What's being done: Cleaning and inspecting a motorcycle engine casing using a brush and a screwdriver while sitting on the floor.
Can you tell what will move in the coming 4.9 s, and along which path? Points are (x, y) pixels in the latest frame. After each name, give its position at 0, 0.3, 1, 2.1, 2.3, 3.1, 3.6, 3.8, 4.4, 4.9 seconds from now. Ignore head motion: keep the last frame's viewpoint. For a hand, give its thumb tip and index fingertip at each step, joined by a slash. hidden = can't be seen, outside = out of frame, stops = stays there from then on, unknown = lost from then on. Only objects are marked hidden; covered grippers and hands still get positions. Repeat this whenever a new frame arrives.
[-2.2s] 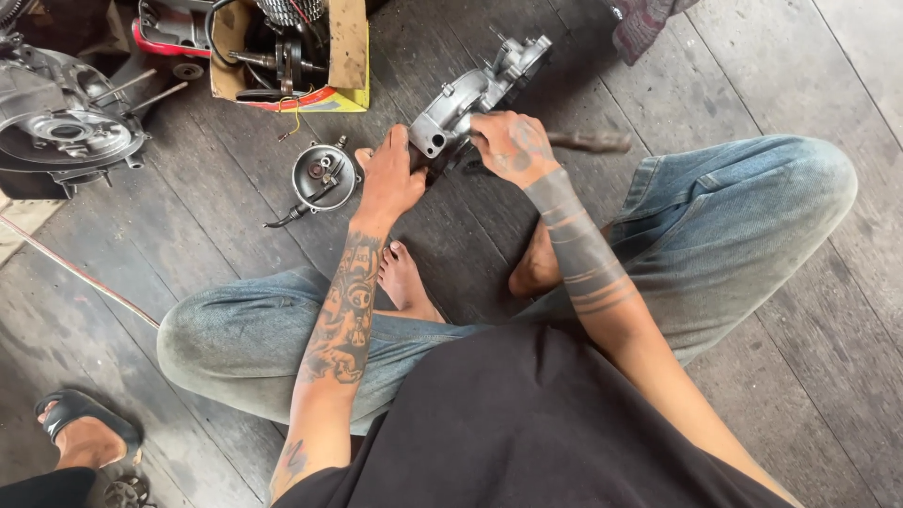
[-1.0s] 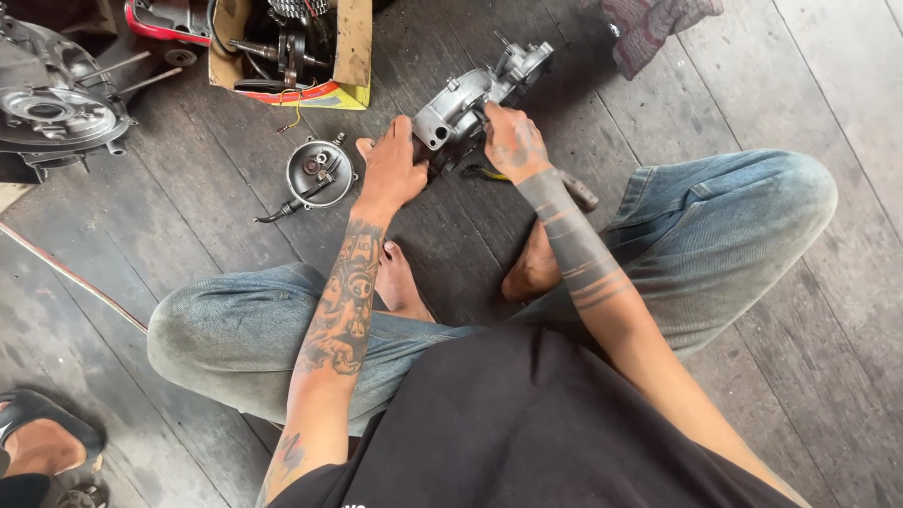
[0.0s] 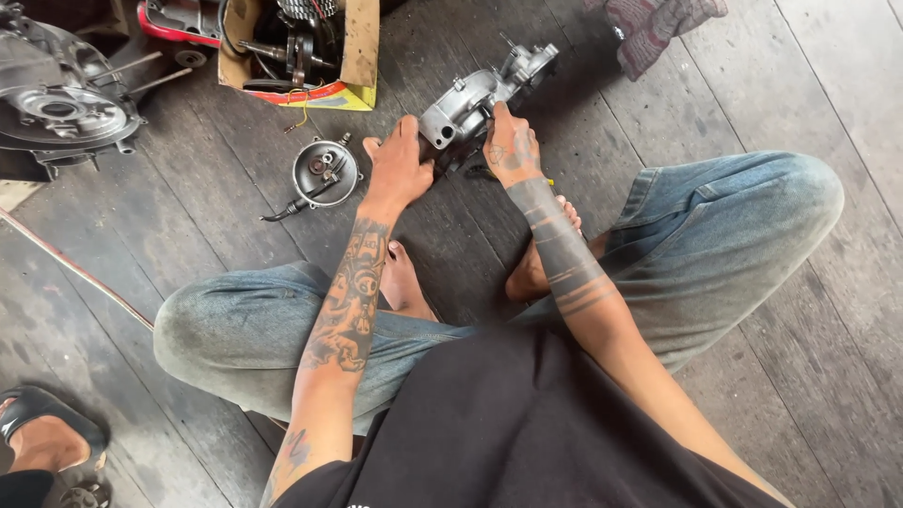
large dark-handled screwdriver: (569, 181) (568, 180) (565, 180) (568, 183) (565, 196) (570, 173) (572, 160) (573, 156) (559, 176) (534, 169)
right hand: (495, 104)/(487, 120) (497, 113)/(492, 124) (487, 112)/(492, 118) (498, 126)/(499, 116) (498, 128)/(493, 114) (490, 111)/(496, 114) (492, 113)/(497, 116) (484, 107)/(492, 103) (488, 95)/(495, 119) (526, 109)/(524, 105)

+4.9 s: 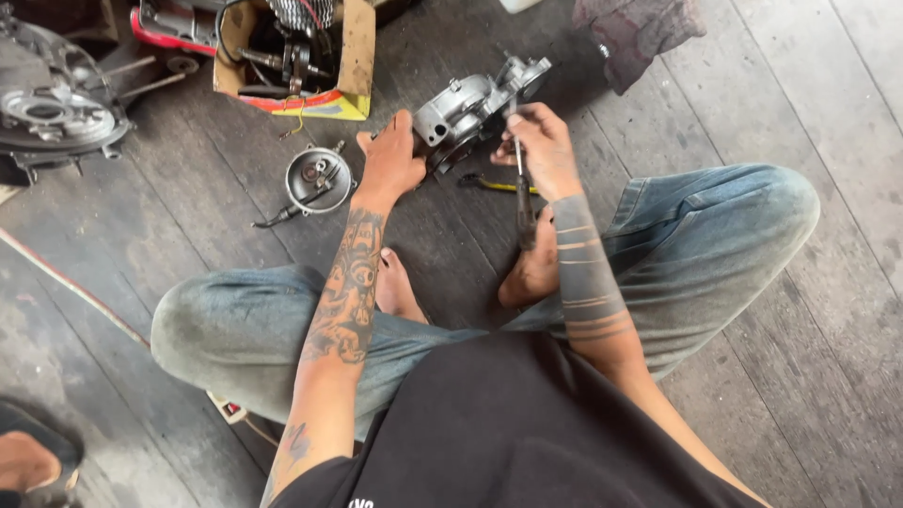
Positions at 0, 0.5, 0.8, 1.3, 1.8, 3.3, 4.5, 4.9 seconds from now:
large dark-handled screwdriver: (521, 175) (504, 198) (502, 175) (504, 153) (505, 153) (506, 141) (526, 143) (523, 144)
right hand: (513, 118)/(511, 115) (495, 213)/(517, 221) (497, 199)/(505, 173) (509, 177)/(510, 145) (512, 175)/(509, 144) (520, 176)/(512, 140) (529, 154)/(521, 133) (529, 155)/(519, 131)

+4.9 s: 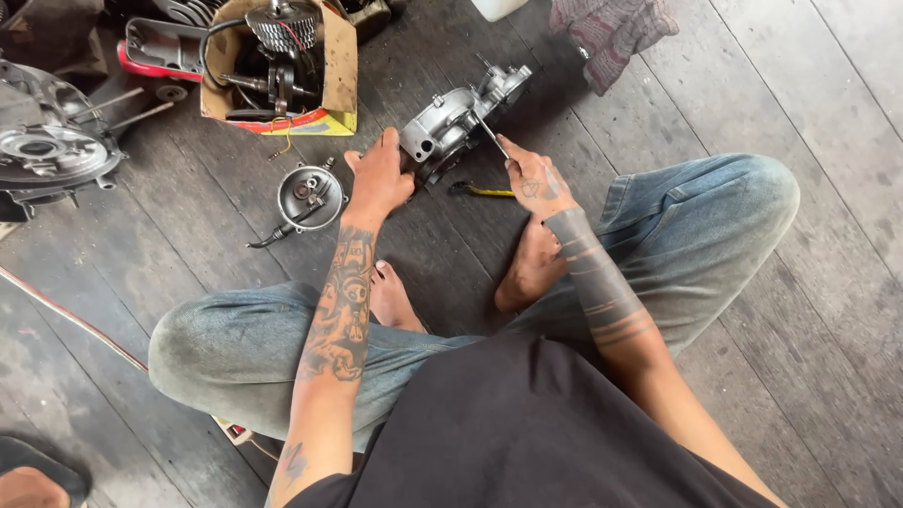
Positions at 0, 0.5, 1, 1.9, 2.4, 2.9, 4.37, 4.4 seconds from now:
large dark-handled screwdriver: (505, 154) (499, 143) (505, 168) (500, 165) (483, 174) (469, 189) (455, 177) (455, 177)
left hand: (409, 175)/(397, 151) (407, 175)/(395, 151) (409, 177)/(397, 151) (410, 174)/(398, 151) (409, 174)/(397, 150) (402, 164)/(391, 127) (404, 165)/(394, 114) (404, 165)/(394, 115)
right hand: (512, 164)/(500, 141) (512, 166)/(502, 137) (505, 166)/(495, 146) (502, 166)/(493, 146) (486, 185)/(478, 159) (491, 219)/(474, 185) (479, 213)/(461, 174) (479, 213)/(461, 174)

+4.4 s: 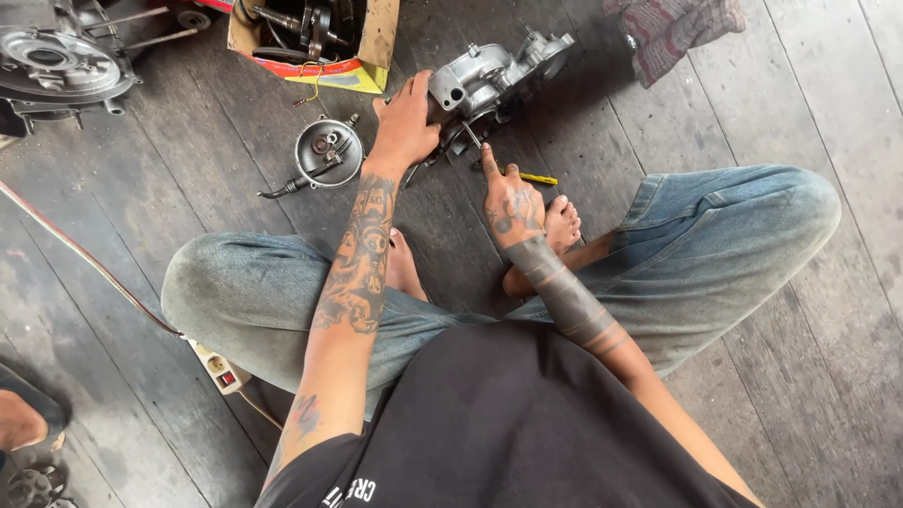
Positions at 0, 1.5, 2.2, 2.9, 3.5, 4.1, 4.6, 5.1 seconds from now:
silver engine casing half: (491, 85) (457, 56) (447, 58) (450, 55) stops
large dark-handled screwdriver: (481, 147) (501, 165) (472, 149) (486, 146) (473, 150) (476, 149) (472, 151) (480, 159)
left hand: (429, 128)/(426, 73) (435, 94)/(405, 66) (439, 91)/(412, 71) (440, 91)/(418, 70) (447, 94)/(425, 79) stops
right hand: (501, 187)/(488, 145) (501, 190)/(501, 143) (474, 156)/(469, 126) (489, 148)/(486, 121) (476, 153)/(468, 127) (478, 153)/(472, 126) (477, 155)/(471, 129) (487, 174)/(481, 143)

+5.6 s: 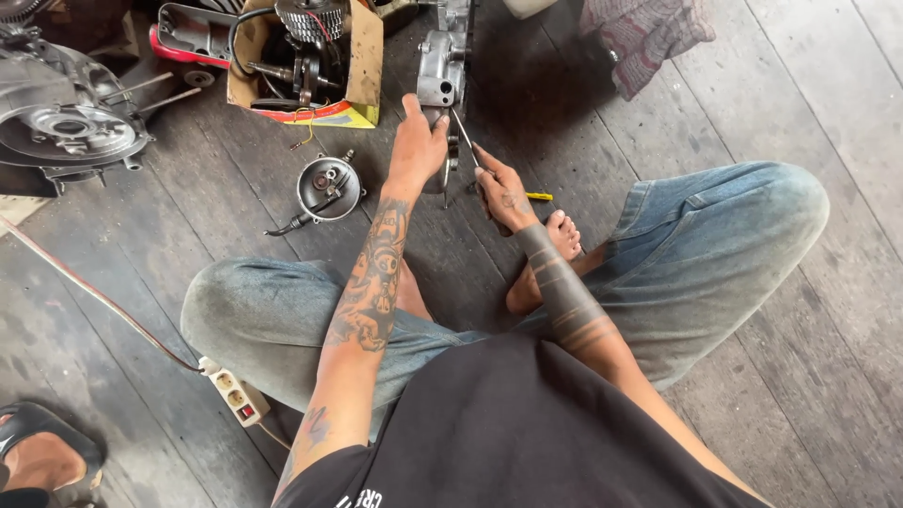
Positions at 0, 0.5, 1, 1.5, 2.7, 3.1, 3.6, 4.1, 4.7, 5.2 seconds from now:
large dark-handled screwdriver: (477, 164) (480, 167) (472, 170) (477, 167) (472, 165) (475, 159) (469, 165) (465, 157) (464, 177) (465, 190)
left hand: (440, 123)/(419, 108) (444, 121)/(423, 109) (447, 121)/(426, 110) (444, 121)/(423, 108) (430, 117)/(406, 102) (428, 116)/(403, 99) (430, 112)/(396, 95) (426, 137)/(384, 85) stops
right hand: (482, 173)/(472, 146) (480, 171)/(474, 143) (474, 172)/(469, 145) (478, 171)/(472, 144) (476, 177)/(469, 142) (479, 171)/(470, 138) (472, 170)/(460, 142) (468, 167)/(459, 141) (467, 188)/(460, 158) (468, 199)/(461, 171)

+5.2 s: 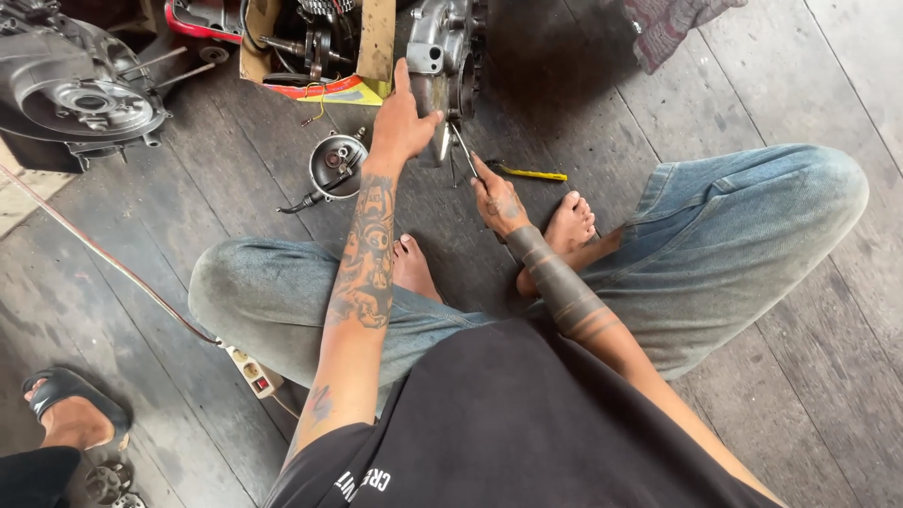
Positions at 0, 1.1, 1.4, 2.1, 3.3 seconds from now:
large dark-handled screwdriver: (476, 175) (500, 169) (485, 168) (497, 163) (506, 155)
right hand: (478, 185)/(473, 156) (506, 179)/(501, 152) (489, 177)/(484, 152) (501, 172)/(495, 148) (511, 163)/(508, 142)

